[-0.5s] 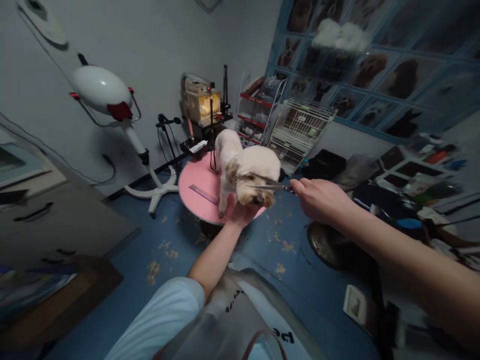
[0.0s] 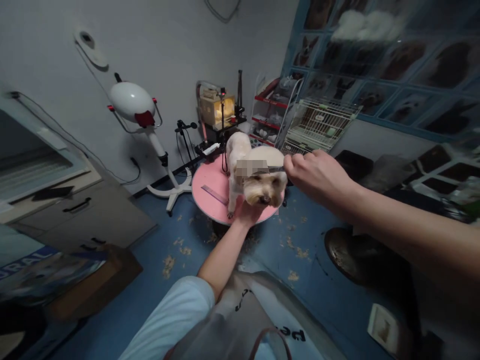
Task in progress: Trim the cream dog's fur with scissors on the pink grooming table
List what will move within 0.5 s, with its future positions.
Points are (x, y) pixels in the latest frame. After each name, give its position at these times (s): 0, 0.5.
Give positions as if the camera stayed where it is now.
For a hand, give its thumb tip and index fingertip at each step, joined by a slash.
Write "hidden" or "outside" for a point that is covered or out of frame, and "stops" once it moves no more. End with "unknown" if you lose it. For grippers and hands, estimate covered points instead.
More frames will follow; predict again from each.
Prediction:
metal grooming scissors: (276, 169) (272, 195)
right hand: (300, 167)/(295, 169) (273, 203)/(271, 196)

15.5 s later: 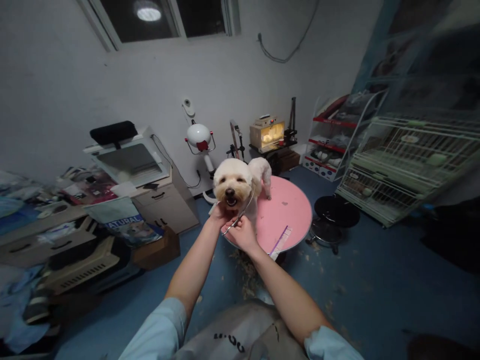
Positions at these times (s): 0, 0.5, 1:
metal grooming scissors: (236, 220) (236, 220) (258, 231)
left hand: (232, 193)/(235, 198) (231, 193)/(238, 201) (234, 206)/(237, 209)
right hand: (225, 226)/(232, 220) (225, 226)/(231, 220) (244, 237)/(252, 233)

